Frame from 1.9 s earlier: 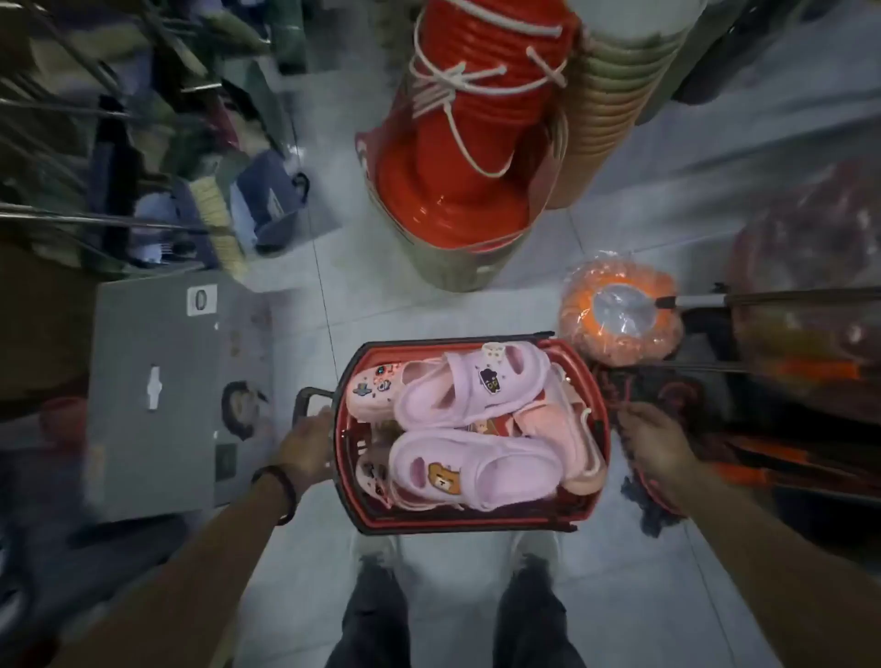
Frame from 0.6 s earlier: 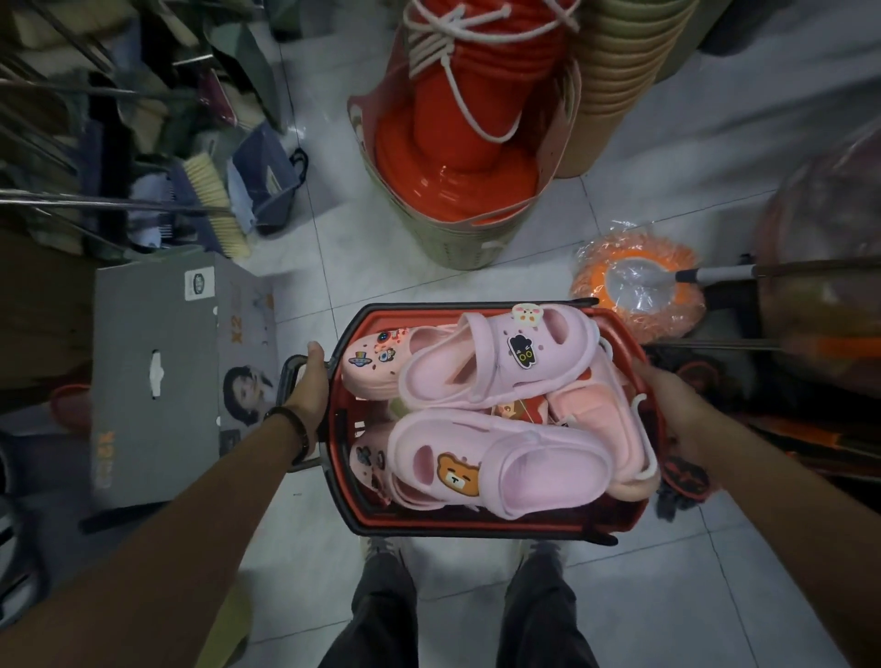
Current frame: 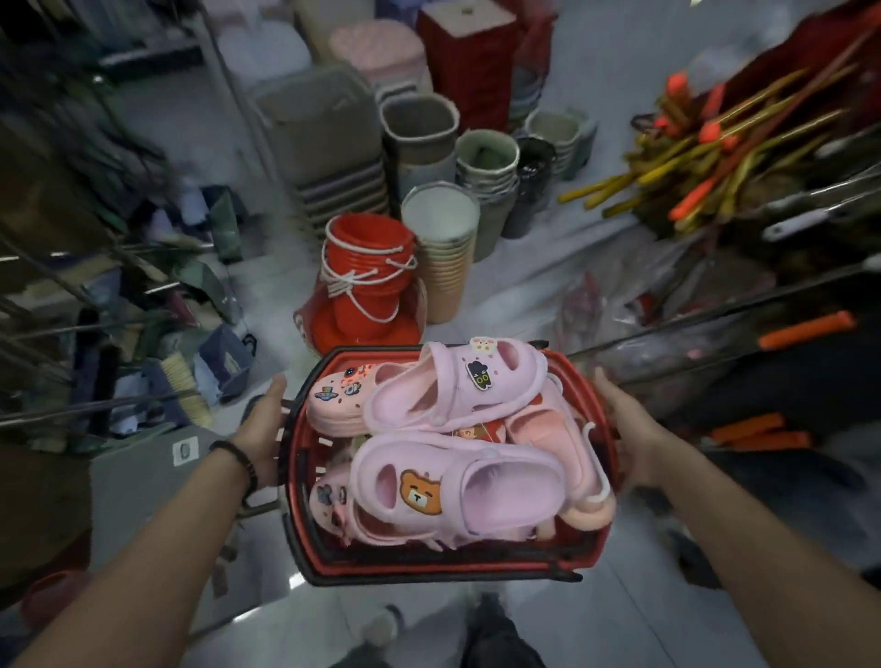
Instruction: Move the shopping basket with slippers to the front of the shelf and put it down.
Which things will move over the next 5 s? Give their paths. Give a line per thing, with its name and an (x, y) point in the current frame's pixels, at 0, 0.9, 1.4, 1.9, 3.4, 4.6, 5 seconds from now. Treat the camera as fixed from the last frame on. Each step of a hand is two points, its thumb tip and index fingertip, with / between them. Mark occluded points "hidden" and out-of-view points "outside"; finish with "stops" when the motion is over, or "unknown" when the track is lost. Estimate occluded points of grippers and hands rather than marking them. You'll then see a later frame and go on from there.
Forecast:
red shopping basket: (452, 466) outside hidden hidden hidden hidden hidden
light pink slipper with bear charm: (458, 489) outside hidden hidden hidden hidden hidden
light pink slipper with black charm: (457, 386) outside hidden hidden hidden hidden hidden
left hand: (290, 372)/(324, 429) outside unknown

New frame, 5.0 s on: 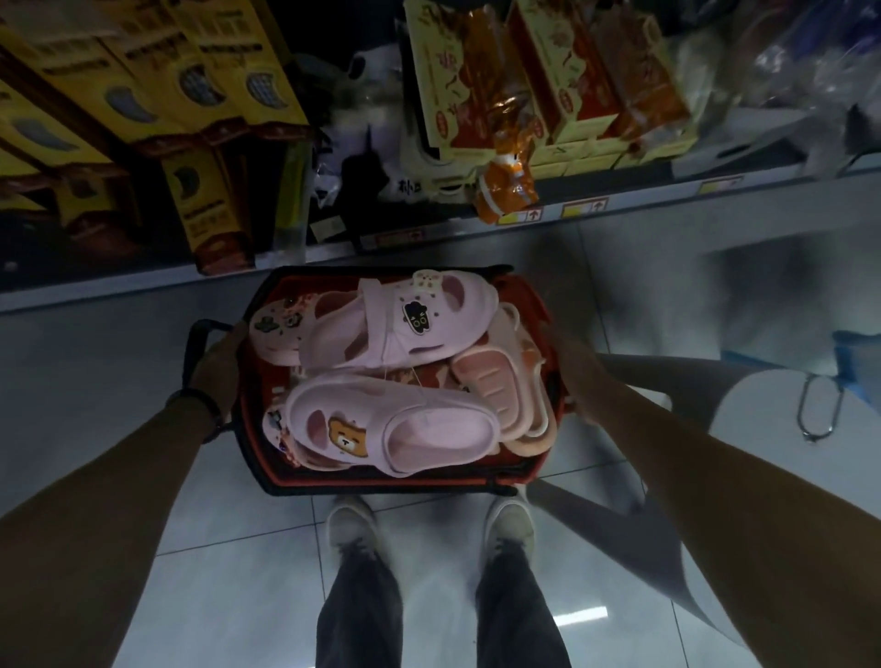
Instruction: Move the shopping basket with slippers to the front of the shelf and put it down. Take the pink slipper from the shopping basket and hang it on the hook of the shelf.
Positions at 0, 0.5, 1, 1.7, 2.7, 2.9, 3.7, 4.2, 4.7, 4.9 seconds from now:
red shopping basket: (396, 380) (401, 366) (420, 364) stops
light pink slipper with bear charm: (392, 426) (397, 397) (422, 404) (422, 404) (422, 404) (422, 404) (460, 414) (434, 402) (379, 396) (346, 404)
light pink slipper with black charm: (399, 321) (404, 299) (410, 287) (410, 287) (410, 287) (410, 287) (444, 302) (430, 298) (414, 292) (398, 284)
pink slide with red cartoon figure: (491, 386) (490, 361) stops
left hand: (247, 318)/(275, 333) (265, 307)/(277, 326) (304, 326)/(333, 357) (430, 475)/(468, 499) outside/(57, 89) (64, 175)/(151, 242) (451, 430)/(392, 444) (409, 379)/(442, 370) (369, 366)/(409, 364) (357, 360)/(383, 364)
right hand: (539, 325)/(528, 353) (532, 319)/(530, 339) (578, 335)/(563, 348) outside outside/(302, 9) outside/(282, 74) (432, 297)/(389, 277) (398, 258)/(354, 262) (387, 281)/(390, 278) (367, 260)/(369, 260)

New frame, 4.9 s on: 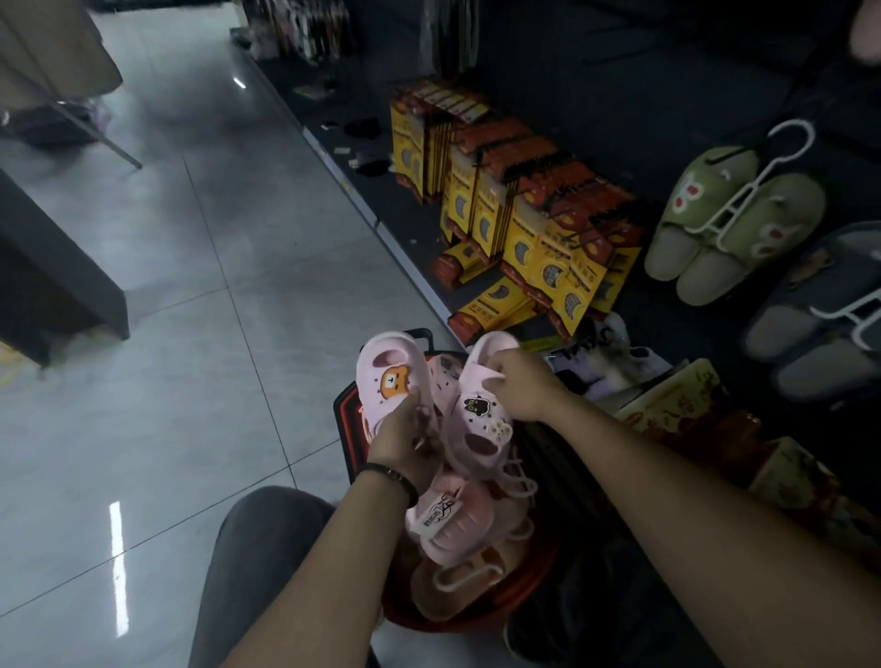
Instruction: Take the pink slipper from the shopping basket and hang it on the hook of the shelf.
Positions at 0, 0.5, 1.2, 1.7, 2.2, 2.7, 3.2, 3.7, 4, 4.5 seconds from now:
light pink slipper with bear charm: (395, 390) (368, 416) (406, 421) (398, 445) (431, 427) (421, 430) (430, 435) (421, 442) (423, 437) (419, 433)
light pink slipper with black charm: (482, 406) (481, 377) (485, 403) (471, 433) (487, 469) (481, 466) (487, 470) (481, 469) (487, 467) (494, 451)
white plastic slipper hanger: (468, 576) (468, 576) (468, 576) (468, 576) (468, 576) (456, 568) (579, 545) (505, 437) (486, 449) (451, 457)
left hand: (423, 390)/(426, 406) (399, 406)/(423, 419) (444, 433)/(472, 440) (424, 444)/(437, 465) (423, 416)/(452, 426) (435, 419)/(438, 428) (436, 420)/(457, 451) (433, 470)/(436, 449) (439, 454)/(446, 468) (445, 476)/(435, 435)
right hand: (487, 381)/(488, 382) (513, 392)/(520, 393) (481, 429)/(462, 430) (469, 430)/(458, 464) (520, 563)/(517, 573) (438, 581)/(434, 568) (577, 553)/(557, 559) (504, 443)/(507, 454) (486, 454)/(495, 460) (452, 457)/(462, 470)

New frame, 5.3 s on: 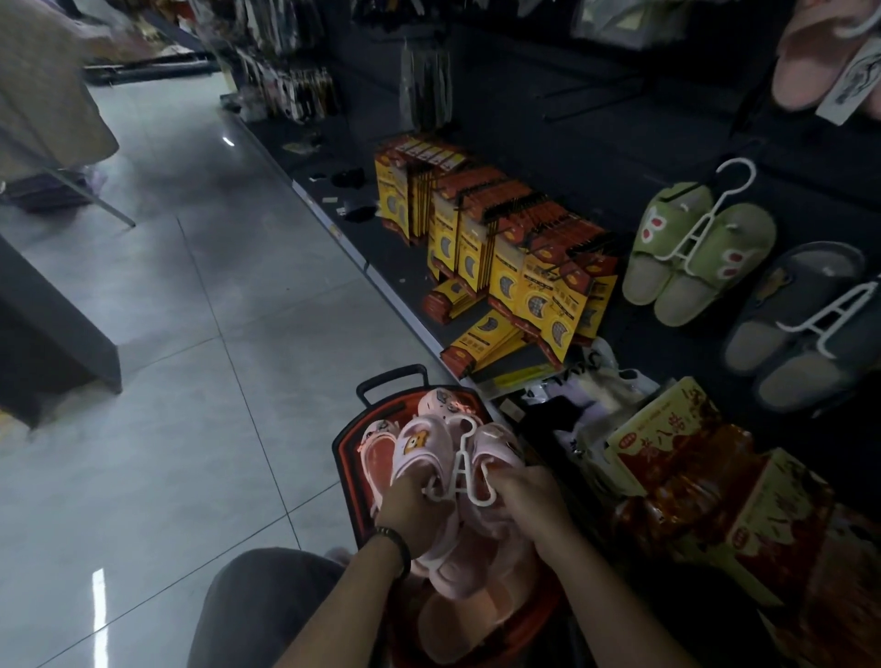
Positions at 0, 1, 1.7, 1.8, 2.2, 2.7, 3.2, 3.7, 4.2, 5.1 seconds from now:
light pink slipper with bear charm: (421, 463) (411, 458) (414, 448) (417, 446) (429, 443) (416, 431) (428, 361) (498, 277) (542, 240) hidden
light pink slipper with black charm: (493, 475) (478, 497) (483, 507) (483, 507) (490, 500) (486, 478) (509, 374) (634, 289) (685, 246) hidden
white plastic slipper hanger: (463, 466) (451, 467) (454, 462) (456, 464) (463, 451) (453, 429) (467, 347) (565, 228) (640, 181) hidden
left hand: (450, 496)/(442, 481) (437, 482)/(420, 468) (445, 477)/(434, 476) (444, 478)/(434, 476) (420, 430)/(425, 458) (413, 448)/(424, 457) (424, 404)/(408, 421) (567, 79)/(566, 112) outside unknown
right hand: (486, 480)/(481, 489) (462, 500)/(479, 504) (454, 416)/(466, 439) (452, 411)/(461, 434) (476, 409)/(476, 416) (465, 375)/(468, 388) (473, 281)/(485, 295) (571, 98)/(588, 120) (694, 157)/(703, 147) unknown

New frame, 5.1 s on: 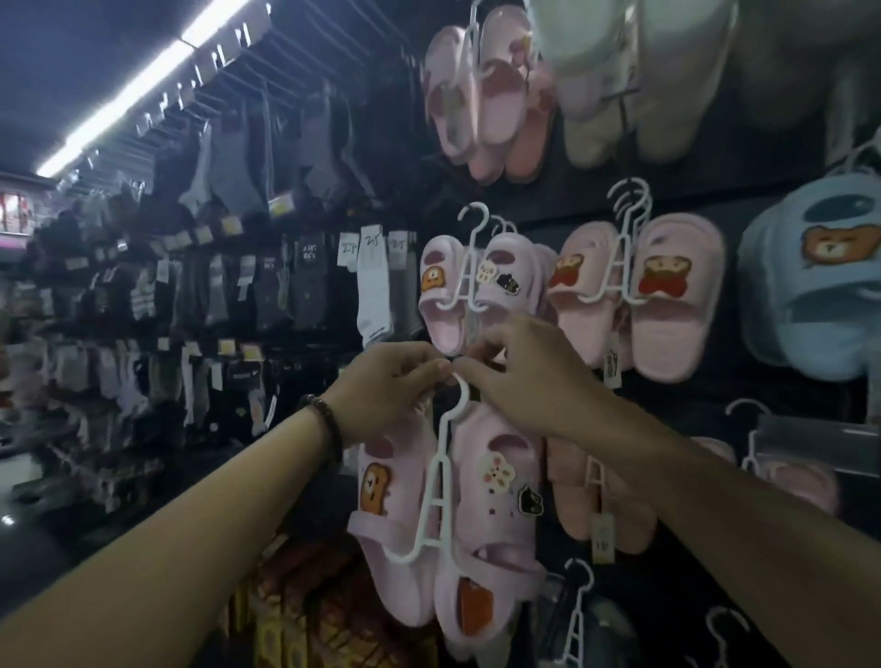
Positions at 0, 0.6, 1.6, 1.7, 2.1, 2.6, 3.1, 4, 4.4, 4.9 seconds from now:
light pink slipper with bear charm: (394, 512) (406, 326) (426, 302) (428, 303) (427, 302) (419, 312) (399, 342) hidden hidden hidden
light pink slipper with black charm: (489, 523) (485, 318) (495, 299) (498, 299) (493, 299) (478, 306) (478, 306) hidden hidden hidden
white plastic slipper hanger: (439, 482) (440, 264) (464, 257) (464, 257) (461, 254) (435, 278) (435, 278) hidden hidden hidden
left hand: (447, 360)/(448, 389) (429, 194)/(422, 193) (471, 304)/(451, 263) (470, 304)/(453, 259) (473, 301)/(456, 255) (419, 284)/(412, 268) (320, 508)/(307, 487) outside outside outside
right hand: (453, 358)/(471, 369) (459, 200)/(463, 216) (465, 203)/(479, 204) (462, 205)/(477, 204) (459, 200)/(476, 200) (401, 218)/(407, 228) (297, 452)/(304, 466) outside outside outside

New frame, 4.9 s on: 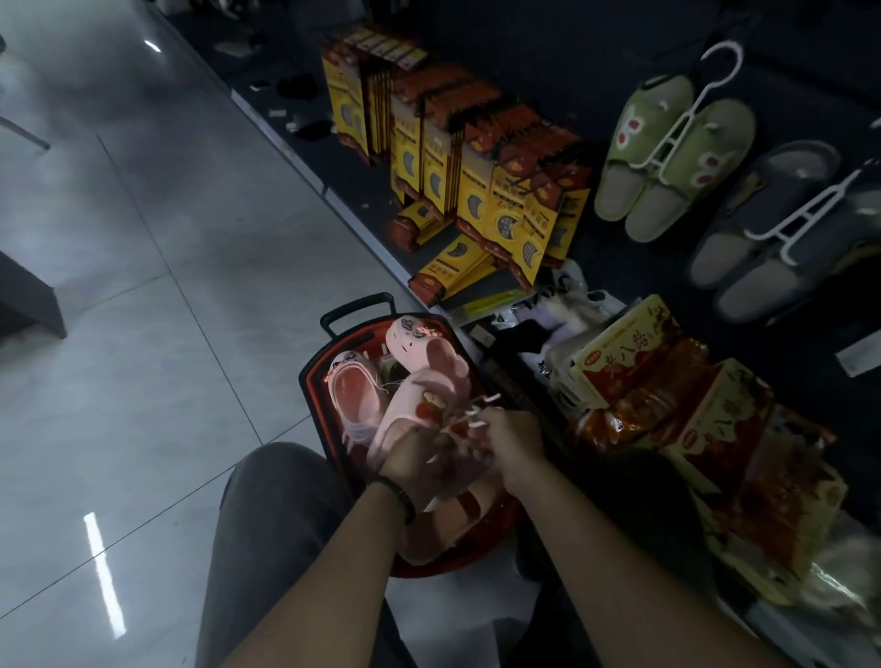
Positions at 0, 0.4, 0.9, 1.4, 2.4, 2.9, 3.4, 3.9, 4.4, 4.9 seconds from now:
white plastic slipper hanger: (471, 417) (501, 385) (468, 423) (400, 463) (382, 465) (403, 478) (412, 462) (420, 454) (419, 458) (411, 465)
pink slide with red cartoon figure: (458, 461) (469, 455) (464, 474) (446, 503) (462, 486) (434, 505) (431, 498) (436, 493) (432, 498) (428, 503)
pink slide with red cartoon figure: (412, 415) (413, 422) (410, 447) (408, 446) (408, 446) (408, 446) (408, 446) (408, 446) (411, 436) (410, 435)
left hand: (438, 430)/(448, 432) (423, 421)/(447, 435) (385, 430)/(426, 448) (364, 475)/(369, 485) (351, 484)/(357, 487) (366, 496)/(374, 502) (380, 479)/(376, 492) (384, 464)/(369, 461) (382, 476)/(383, 480) (360, 486)/(364, 482)
right hand: (469, 418)/(464, 428) (557, 376)/(535, 389) (538, 394)/(518, 414) (468, 422)/(458, 437) (479, 511)/(490, 461) (436, 506)/(456, 462) (454, 474)/(472, 447) (456, 472)/(459, 458) (471, 443)/(481, 429) (468, 437)/(471, 446)

